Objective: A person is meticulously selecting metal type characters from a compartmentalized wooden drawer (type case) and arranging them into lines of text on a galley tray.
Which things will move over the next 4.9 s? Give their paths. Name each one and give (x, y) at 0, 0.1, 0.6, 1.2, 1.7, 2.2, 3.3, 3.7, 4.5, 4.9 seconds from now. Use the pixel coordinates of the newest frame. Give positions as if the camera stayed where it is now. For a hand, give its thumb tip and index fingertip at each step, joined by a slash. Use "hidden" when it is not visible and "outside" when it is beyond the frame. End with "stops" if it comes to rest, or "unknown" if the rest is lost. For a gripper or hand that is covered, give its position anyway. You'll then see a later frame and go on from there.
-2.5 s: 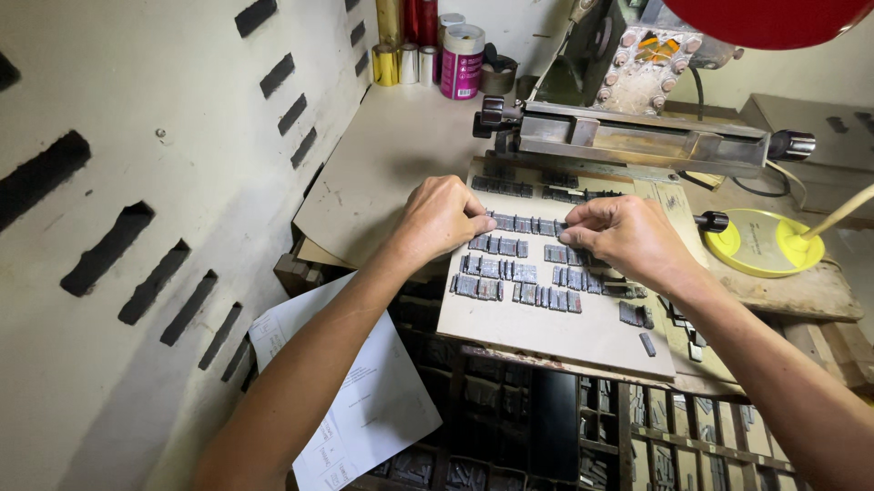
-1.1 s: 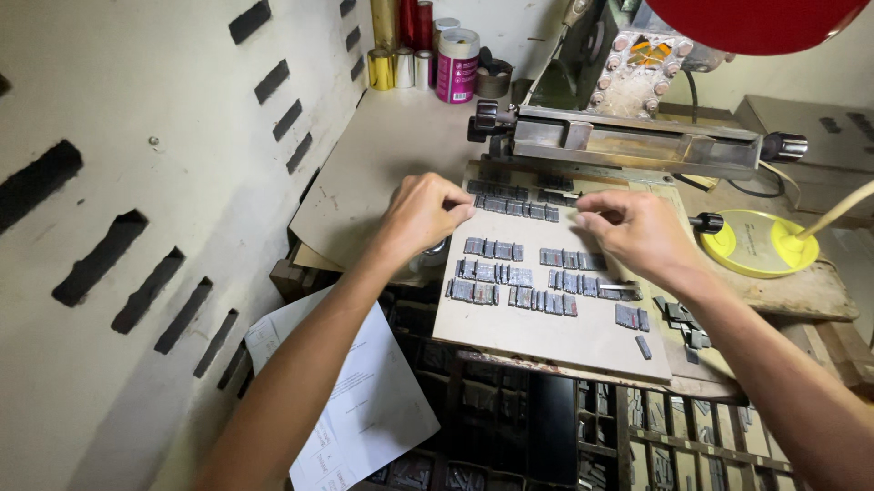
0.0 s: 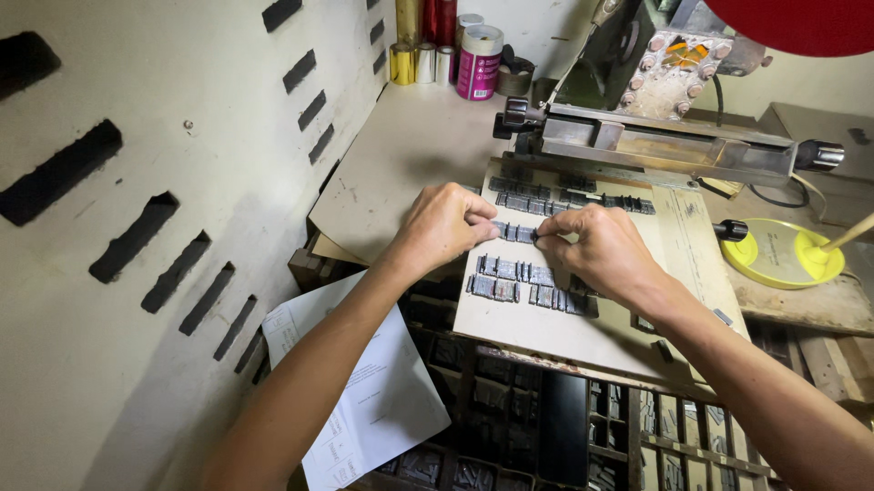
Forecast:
medium row of metal type: (593, 260) (593, 260) (593, 260) (593, 260) (596, 260) (594, 232) stops
row of metal type with a shiny spacer: (610, 287) (610, 287) (610, 287) (610, 287) (610, 287) (610, 287) (617, 288) (613, 288) (615, 272) (615, 256)
left hand: (489, 230)/(496, 216) (490, 221)/(498, 207) (493, 214)/(500, 200) (516, 251)/(531, 272) (562, 258)/(564, 268) (565, 230)/(561, 234) (579, 277)/(561, 284) (572, 277)/(569, 284) (574, 266)/(573, 274) (574, 260)/(580, 254)
right hand: (543, 245)/(535, 239) (546, 237)/(538, 231) (551, 231)/(542, 223) (632, 264)/(627, 262) (631, 275)/(620, 261) (631, 250)/(621, 238) (665, 305)/(654, 279) (656, 302)/(642, 285) (654, 281)/(644, 265) (654, 266)/(646, 248)

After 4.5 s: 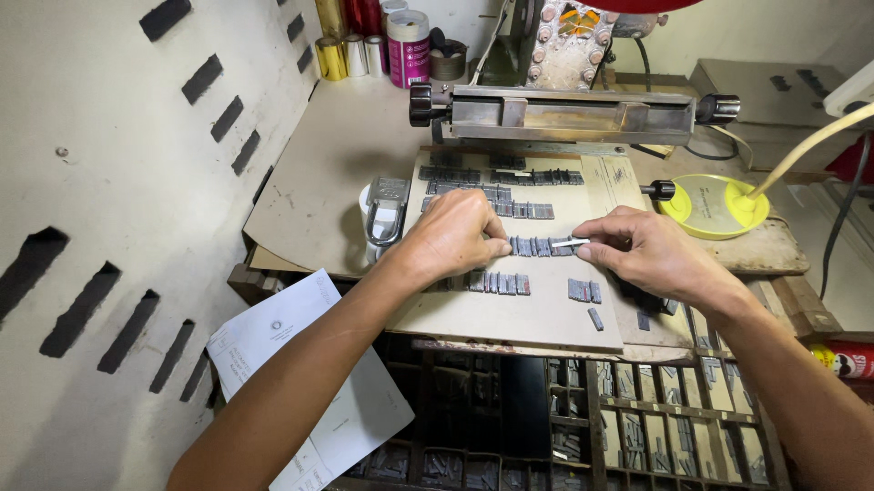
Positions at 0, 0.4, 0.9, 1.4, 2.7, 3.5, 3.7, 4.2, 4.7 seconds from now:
row of metal type with a shiny spacer: (545, 247) (544, 232) (547, 229) (539, 230) stops
row of metal type with a pale piece: (447, 260) (447, 260) (447, 260) (447, 260) (446, 257) (447, 244) (449, 231) (450, 222) (453, 221)
left hand: (503, 247)/(504, 254) (505, 240)/(511, 233) (511, 233)/(509, 231) (420, 217)/(425, 210) (390, 261)/(412, 247) (401, 248)/(415, 234) (403, 235)/(417, 221) (406, 224)/(421, 210) (381, 288)/(391, 273)
right hand: (581, 251)/(573, 236) (582, 237)/(574, 219) (580, 233)/(576, 217) (584, 229)/(578, 210) (486, 263)/(473, 249) (480, 256)/(468, 247) (484, 237)/(471, 230) (488, 228)/(477, 221) (463, 288)/(443, 267)

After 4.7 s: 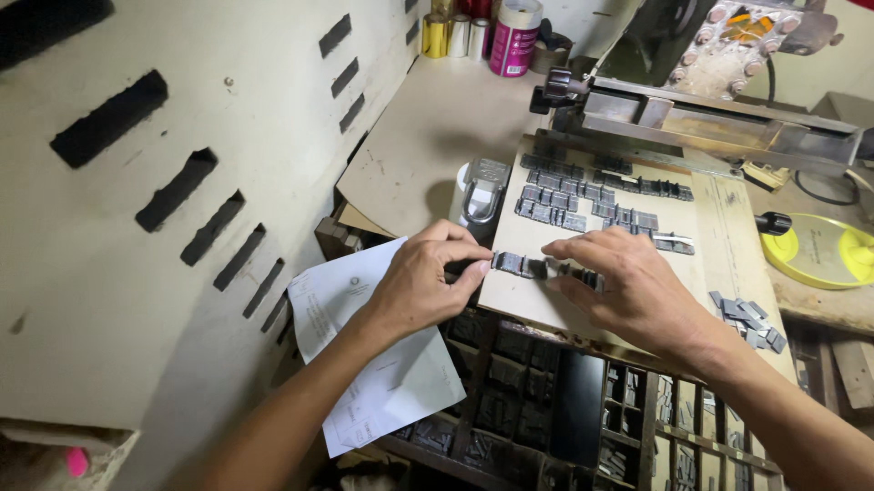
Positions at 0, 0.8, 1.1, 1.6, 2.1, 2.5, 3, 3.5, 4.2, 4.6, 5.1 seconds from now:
short row of wide metal type: (519, 266) (523, 250) (531, 232) (533, 229) (527, 232) stops
row of narrow metal type: (584, 277) (584, 277) (584, 277) (584, 277) (584, 277) (596, 262) (593, 250) stops
small red-marked group of metal type: (686, 311) (686, 311) (686, 311) (686, 311) (686, 311) (686, 311) (686, 311) (686, 311) (666, 264) stops
left hand: (480, 266)/(490, 253) (498, 251)/(501, 249) (506, 233)/(514, 231) (509, 230)/(513, 225) (561, 288)/(538, 288) (567, 260)/(555, 265) (573, 251)/(553, 249) (656, 315)/(616, 319) (654, 264)/(637, 269) stops
right hand: (564, 282)/(546, 258) (551, 266)/(543, 249) (562, 241)/(554, 225) (564, 239)/(555, 222) (637, 306)/(630, 285) (631, 280)/(622, 266) (632, 259)/(623, 245) (723, 338)/(713, 310) (695, 272)/(680, 253) (683, 286)/(674, 256) (680, 286)/(671, 267)

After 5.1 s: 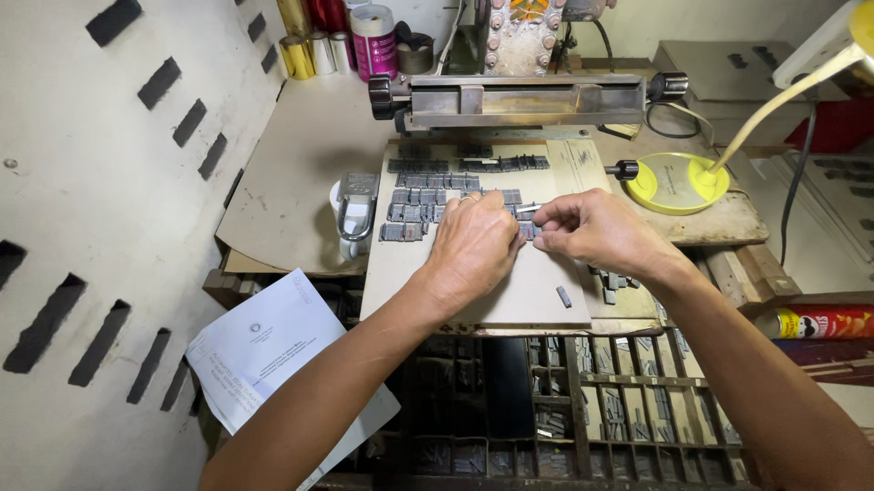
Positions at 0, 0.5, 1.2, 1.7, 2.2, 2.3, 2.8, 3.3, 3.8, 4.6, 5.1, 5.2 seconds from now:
small red-marked group of metal type: (529, 230) (552, 261) stops
white printed paper sheet: (289, 374) (289, 374) (289, 374) (287, 379) (348, 416) (376, 424) (399, 417) (395, 408) (399, 410) (381, 389) stops
left hand: (516, 233)/(510, 241) (535, 269)/(531, 281) (461, 370)/(460, 360) outside/(296, 439) outside outside outside outside outside (355, 431)/(352, 412) (347, 415)/(349, 405) (349, 417)/(349, 405)
right hand: (544, 249)/(535, 233) (569, 279)/(560, 265) (553, 293)/(554, 294) (514, 444)/(513, 417) unknown

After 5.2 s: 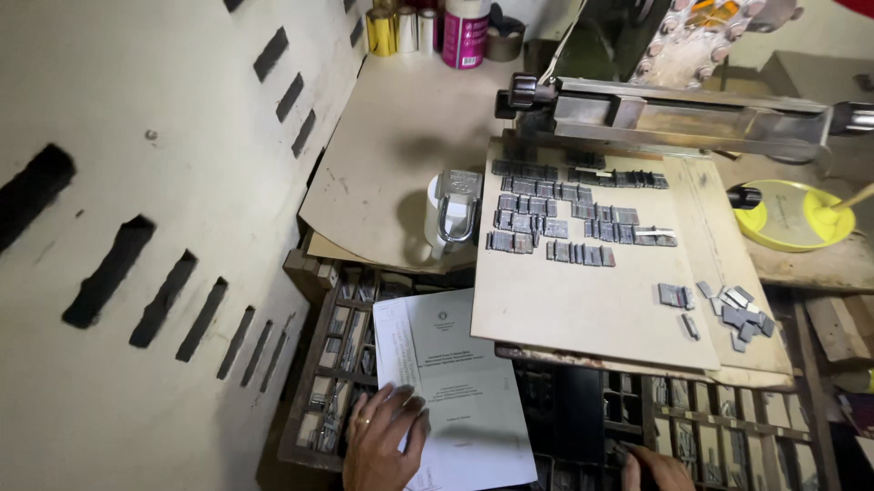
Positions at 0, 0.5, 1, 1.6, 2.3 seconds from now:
right hand: (626, 449)/(624, 445) (595, 285)/(577, 259) (557, 265)/(544, 239) (557, 269)/(536, 246) (566, 445)/(592, 406)

